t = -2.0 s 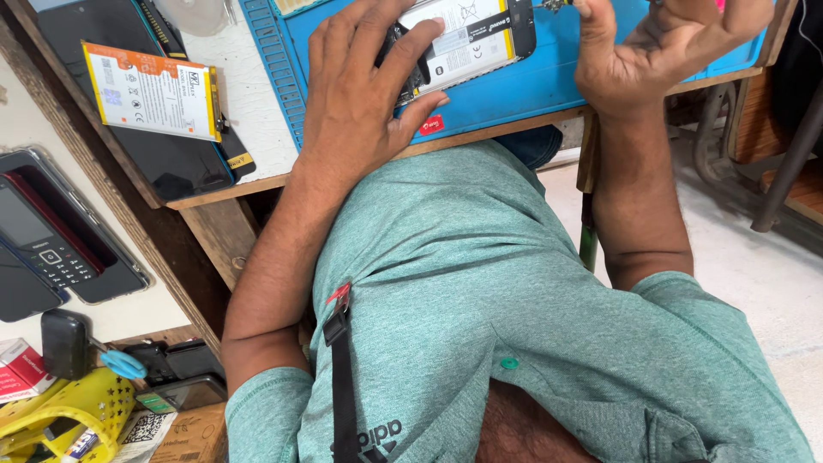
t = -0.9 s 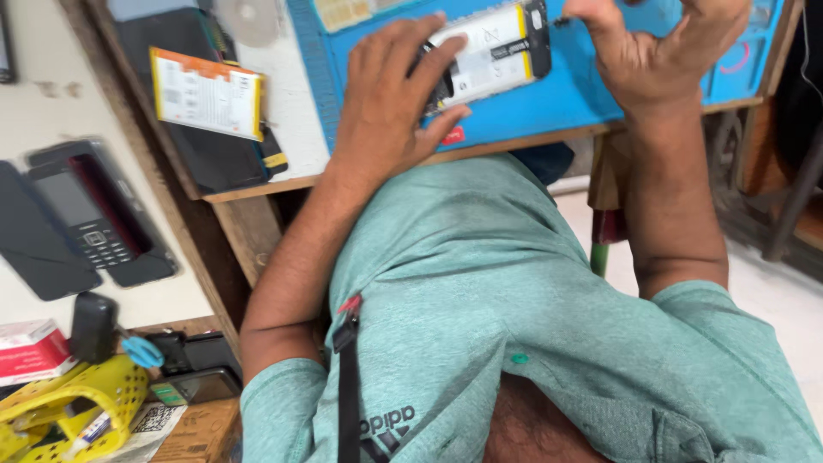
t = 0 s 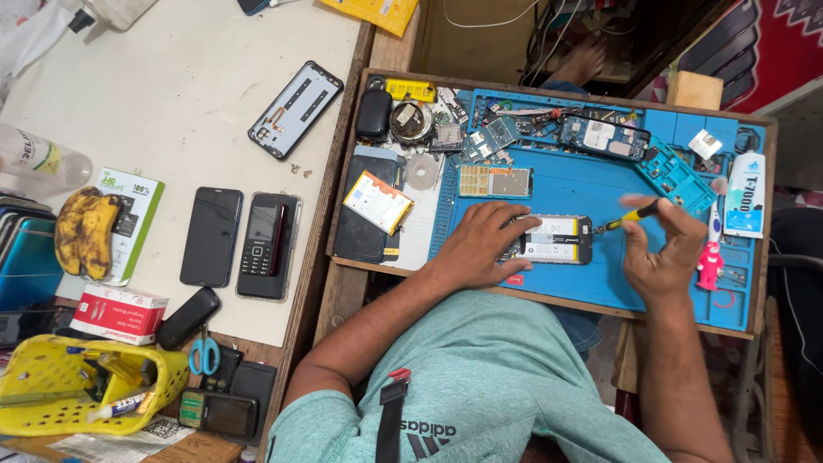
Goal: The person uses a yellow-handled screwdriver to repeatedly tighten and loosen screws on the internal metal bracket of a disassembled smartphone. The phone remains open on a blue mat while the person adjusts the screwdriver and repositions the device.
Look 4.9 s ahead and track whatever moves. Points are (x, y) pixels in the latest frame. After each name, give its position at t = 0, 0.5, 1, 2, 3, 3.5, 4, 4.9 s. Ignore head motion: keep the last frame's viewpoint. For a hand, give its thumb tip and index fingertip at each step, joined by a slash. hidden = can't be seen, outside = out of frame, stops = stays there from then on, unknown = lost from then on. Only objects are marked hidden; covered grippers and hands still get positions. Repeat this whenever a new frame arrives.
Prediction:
yellow-handled screwdriver: (633, 216) (623, 214) (623, 213) (627, 210) (631, 209) (632, 211) (579, 235) (607, 238)
left hand: (527, 270)/(537, 221) (527, 267)/(535, 220) (529, 265)/(534, 223) (570, 240)/(570, 219) (568, 230)/(570, 220) (568, 228)/(571, 224) stops
right hand: (619, 221)/(668, 204) (609, 217)/(649, 204) (610, 217)/(651, 201) (605, 216)/(668, 201) (615, 214)/(677, 195) (614, 215)/(678, 196) (620, 233)/(655, 230) (621, 246)/(715, 246)

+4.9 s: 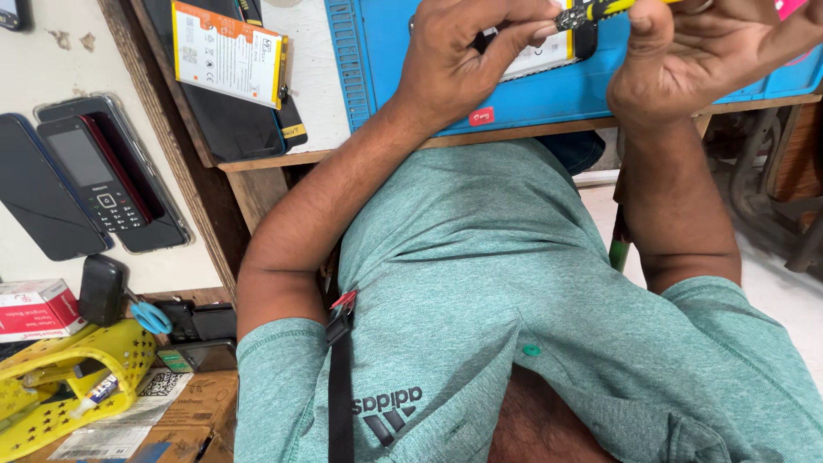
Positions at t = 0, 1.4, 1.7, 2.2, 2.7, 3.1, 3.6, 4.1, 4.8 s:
yellow-handled screwdriver: (617, 5) (728, 1) (726, 5) outside outside (628, 13) hidden hidden hidden
opened smartphone with exposed battery: (525, 44) (525, 44) (525, 44) (525, 44) (504, 20) (503, 39) (515, 61) (510, 71) (506, 78)
left hand: (545, 27)/(552, 11) (552, 27)/(559, 11) (554, 29)/(561, 14) (561, 22)/(564, 6) (536, 93)/(567, 24) (537, 98)/(560, 79) (439, 123)/(425, 75) (429, 126)/(408, 90) (428, 123)/(434, 88)
right hand: (640, 15)/outside (668, 11)/outside (675, 1)/outside (643, 1)/outside (696, 3)/outside (658, 14)/outside (699, 21)/(759, 19) (742, 31)/(711, 64) (706, 45)/(680, 42)

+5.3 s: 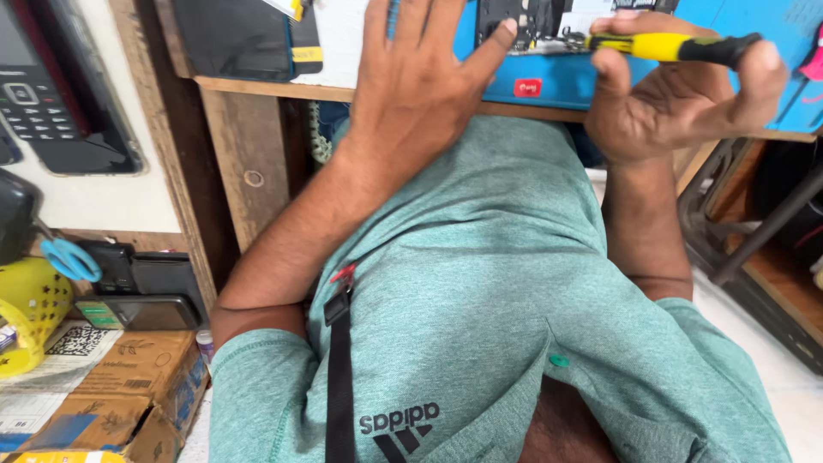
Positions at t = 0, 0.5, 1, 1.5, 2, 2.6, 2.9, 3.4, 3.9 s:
yellow-handled screwdriver: (658, 46) (709, 12) (625, 38) (612, 45) (602, 41) outside (568, 21) (558, 36) (566, 30)
opened smartphone with exposed battery: (568, 22) (576, 1) (575, 5) (575, 9) (575, 7) outside outside outside outside
left hand: (467, 63)/(498, 24) (485, 69)/(498, 15) (488, 74)/(502, 10) (488, 77)/(502, 14) (487, 81)/(504, 12) (483, 65)/(500, 7) (482, 59)/outside (486, 59)/(484, 7) (484, 58)/(482, 0)
right hand: (593, 58)/(757, 65) (632, 24)/outside (569, 52)/(711, 53) (563, 59)/(697, 39) (549, 74)/(678, 29) (531, 69)/(631, 16) (533, 62)/(626, 13) (531, 66)/(615, 24) (531, 54)/(619, 9)

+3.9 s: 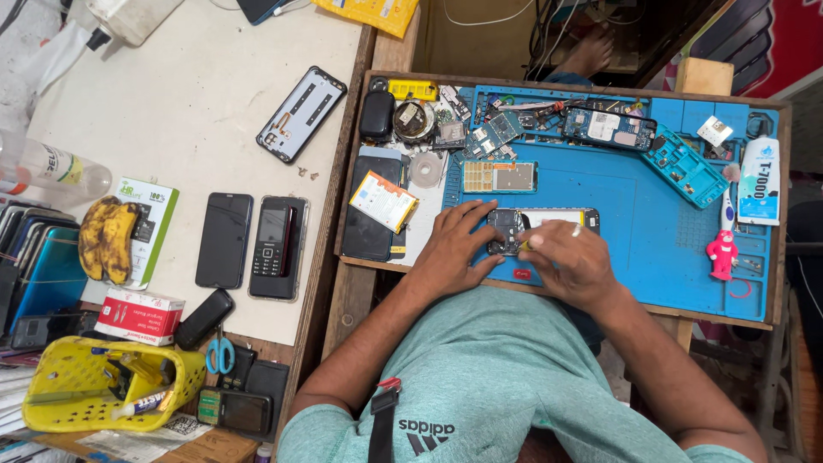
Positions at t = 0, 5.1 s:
yellow-handled screwdriver: (526, 243) (610, 202)
opened smartphone with exposed battery: (543, 229) (566, 243)
left hand: (501, 263)/(498, 239) (575, 215)/(574, 205)
right hand: (518, 256)/(538, 233) (658, 194)/(707, 186)

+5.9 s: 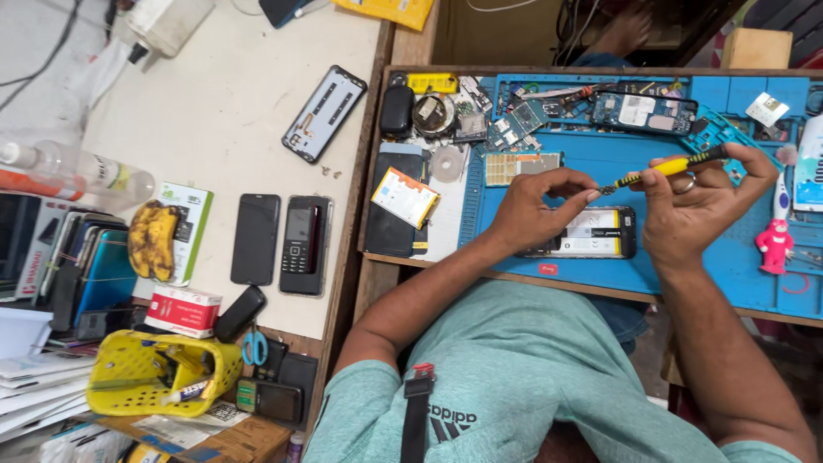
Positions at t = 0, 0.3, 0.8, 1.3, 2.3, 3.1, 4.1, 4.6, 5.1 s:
yellow-handled screwdriver: (669, 167) (664, 177) (643, 192) (653, 194) (672, 184) (669, 197) hidden hidden (672, 181)
left hand: (592, 199)/(592, 188) (592, 213)/(592, 196) (593, 223)/(590, 205) (597, 218)/(594, 205) (605, 217)/(601, 204) (609, 228)/(603, 216) (612, 233)/(608, 225) (608, 231)/(602, 226) (616, 232)/(614, 225)
right hand: (651, 173)/(719, 156) (642, 187)/(714, 171) (622, 197)/(696, 172) (635, 199)/(710, 181) (652, 193)/(729, 173) (641, 207)/(716, 184) (765, 184)/(813, 188) unknown

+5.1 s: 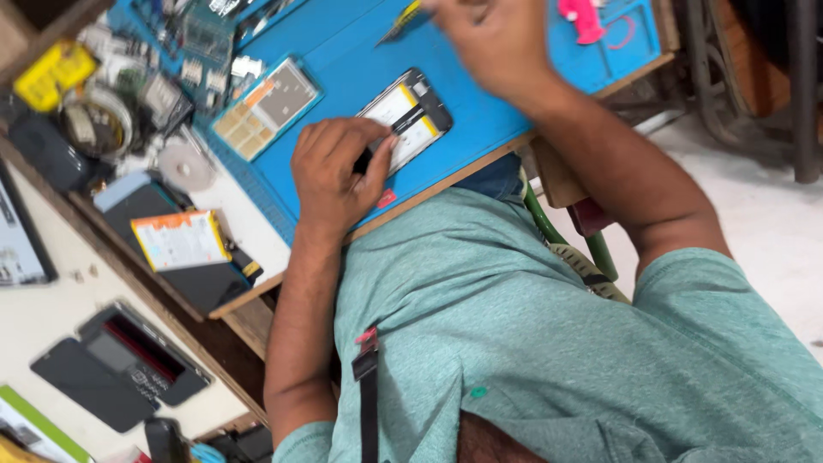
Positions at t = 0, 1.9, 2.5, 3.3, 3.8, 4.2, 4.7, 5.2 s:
yellow-handled screwdriver: (410, 12) hidden hidden hidden (439, 19) (456, 2) outside outside
left hand: (391, 136)/(381, 134) (380, 136)/(372, 132) (380, 136)/(371, 132) (384, 129)/(371, 118) (395, 91)/(372, 64) (385, 85)/(379, 68) (383, 82)/(381, 61) (368, 82)/(368, 58)

